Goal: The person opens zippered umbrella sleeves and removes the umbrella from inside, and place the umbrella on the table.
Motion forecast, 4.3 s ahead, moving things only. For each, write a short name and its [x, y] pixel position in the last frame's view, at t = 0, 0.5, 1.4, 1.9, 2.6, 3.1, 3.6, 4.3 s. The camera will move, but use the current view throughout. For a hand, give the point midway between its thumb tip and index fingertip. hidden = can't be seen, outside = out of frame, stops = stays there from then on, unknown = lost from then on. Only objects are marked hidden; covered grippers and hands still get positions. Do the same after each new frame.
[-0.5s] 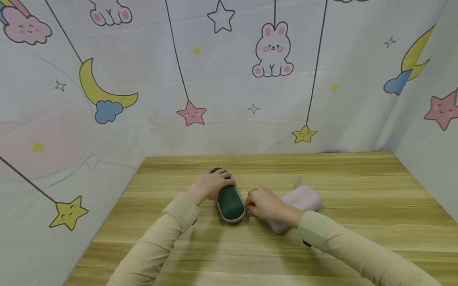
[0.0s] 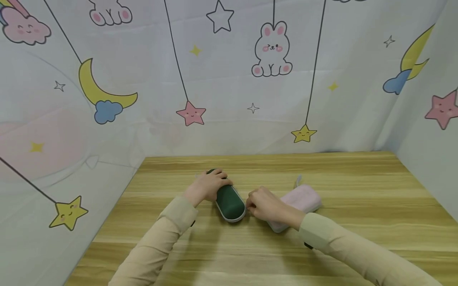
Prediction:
left hand: [222, 190] [220, 191] [217, 192] [215, 192] stops

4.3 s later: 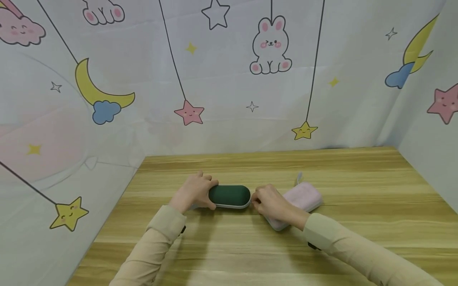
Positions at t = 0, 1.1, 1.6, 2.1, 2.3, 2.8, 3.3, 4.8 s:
left hand: [214, 195] [213, 197] [214, 198] [212, 199] [208, 200] stops

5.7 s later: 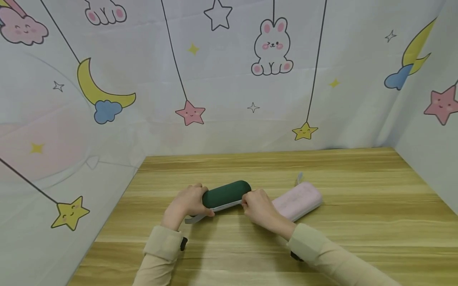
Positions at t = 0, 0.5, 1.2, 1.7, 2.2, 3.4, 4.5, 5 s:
right hand: [244, 205] [242, 206] [240, 207] [236, 207] [233, 208] [227, 211] [221, 214] [221, 213]

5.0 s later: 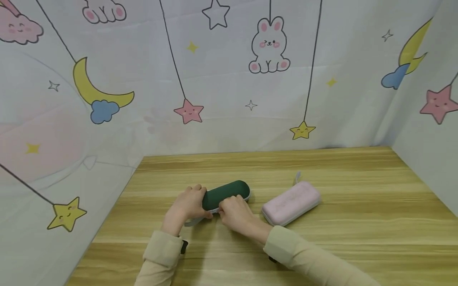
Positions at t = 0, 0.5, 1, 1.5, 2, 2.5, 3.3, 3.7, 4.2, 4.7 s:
left hand: [207, 203] [215, 198] [222, 194] [223, 195] [223, 196] [222, 198] [222, 198] [223, 197] [224, 198] [220, 196]
right hand: [219, 212] [223, 210] [231, 204] [234, 197] [235, 191] [232, 190] [228, 192] [229, 193] [228, 196] [225, 200]

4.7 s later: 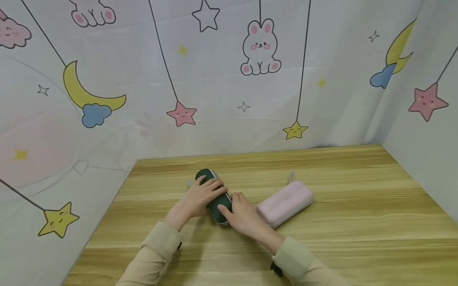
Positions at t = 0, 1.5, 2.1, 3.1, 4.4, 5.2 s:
dark green zippered umbrella case: [215, 197] [214, 196] [210, 199] [206, 200] stops
left hand: [216, 197] [207, 196] [195, 198] [187, 206] [181, 210] [180, 211]
right hand: [221, 200] [223, 201] [220, 202] [209, 194] [203, 195] [203, 188]

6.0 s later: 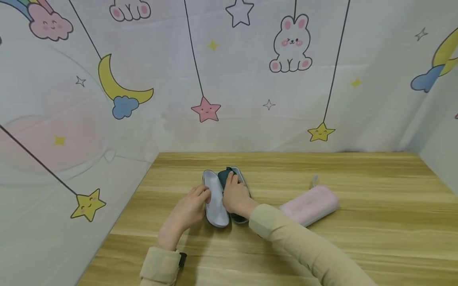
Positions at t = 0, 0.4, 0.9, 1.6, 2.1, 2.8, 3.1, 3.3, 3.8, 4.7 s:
dark green folded umbrella: [233, 195] [232, 195] [229, 194] [230, 188] [238, 185] [248, 184] [252, 185] [253, 187] stops
right hand: [223, 183] [223, 181] [221, 180] [224, 174] [231, 171] [241, 170] [246, 171] [246, 172] [248, 176] [248, 176]

